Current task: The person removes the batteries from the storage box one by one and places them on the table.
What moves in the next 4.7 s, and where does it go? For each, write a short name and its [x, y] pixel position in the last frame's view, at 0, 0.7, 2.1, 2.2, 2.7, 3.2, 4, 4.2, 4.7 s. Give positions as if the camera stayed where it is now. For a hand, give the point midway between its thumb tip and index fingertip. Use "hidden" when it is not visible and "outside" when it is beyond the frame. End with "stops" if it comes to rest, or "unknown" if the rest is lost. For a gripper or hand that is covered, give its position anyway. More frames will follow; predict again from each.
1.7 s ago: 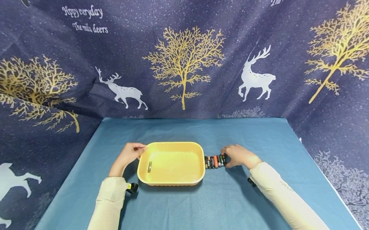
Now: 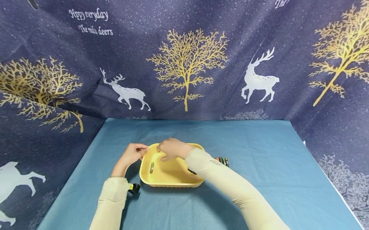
green and black battery: [152, 168] [152, 168] [158, 164] [159, 165] [166, 161] [173, 158] [194, 151] [200, 151] [213, 150]
right hand: [159, 157] [153, 169] [156, 168] [157, 167] [164, 164] [171, 161] [193, 153] [198, 152] [211, 153]

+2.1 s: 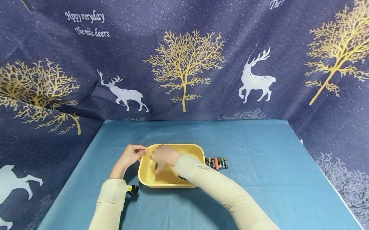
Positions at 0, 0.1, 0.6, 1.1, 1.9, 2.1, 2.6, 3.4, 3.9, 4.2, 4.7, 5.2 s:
green and black battery: [156, 165] [157, 165] [164, 162] [171, 158] [192, 152] [198, 151] [211, 151] [227, 159] [228, 161] [228, 161] hidden hidden
right hand: [154, 169] [155, 168] [162, 165] [169, 162] [191, 154] [197, 153] [209, 153] [227, 161] [229, 164] [228, 164] [219, 164] [220, 165]

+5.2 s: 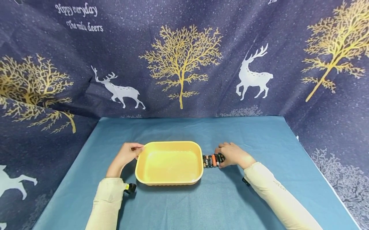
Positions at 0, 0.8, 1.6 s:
right hand: [217, 162] [207, 165] [210, 164]

